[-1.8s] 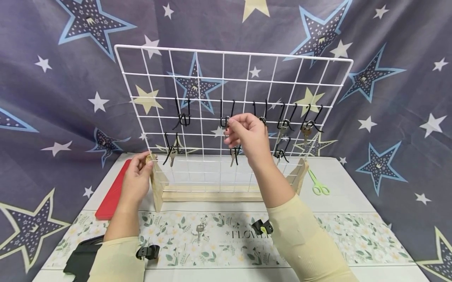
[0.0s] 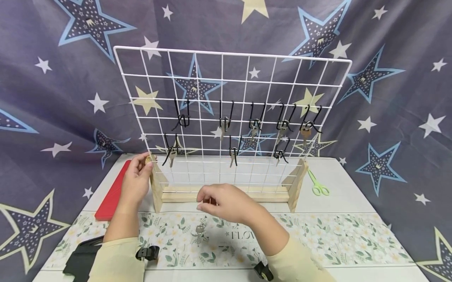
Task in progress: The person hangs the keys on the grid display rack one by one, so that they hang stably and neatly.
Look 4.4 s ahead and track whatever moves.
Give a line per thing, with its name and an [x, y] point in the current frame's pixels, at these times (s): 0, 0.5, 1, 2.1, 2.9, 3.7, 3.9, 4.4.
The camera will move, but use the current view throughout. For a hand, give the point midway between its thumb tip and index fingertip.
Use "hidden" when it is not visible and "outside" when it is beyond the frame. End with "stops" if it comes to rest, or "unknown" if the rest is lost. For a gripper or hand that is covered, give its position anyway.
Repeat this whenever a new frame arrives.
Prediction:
silver key with ring: [200, 231] [200, 231] [200, 232] [200, 230] [198, 223] [190, 196] [187, 190] [180, 171]
right hand: [194, 204] [194, 218] [196, 224] [199, 226] [192, 214] [186, 187] [186, 179] [182, 160]

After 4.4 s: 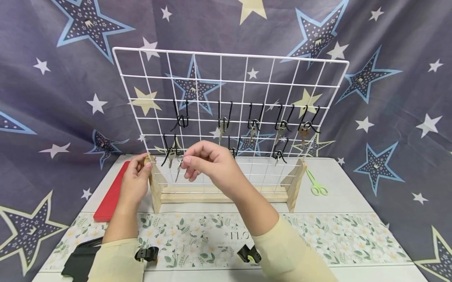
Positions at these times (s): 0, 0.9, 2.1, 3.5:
silver key with ring: [179, 171] [170, 150] [181, 131] [182, 125]
right hand: [181, 160] [173, 135] [177, 125] [182, 141]

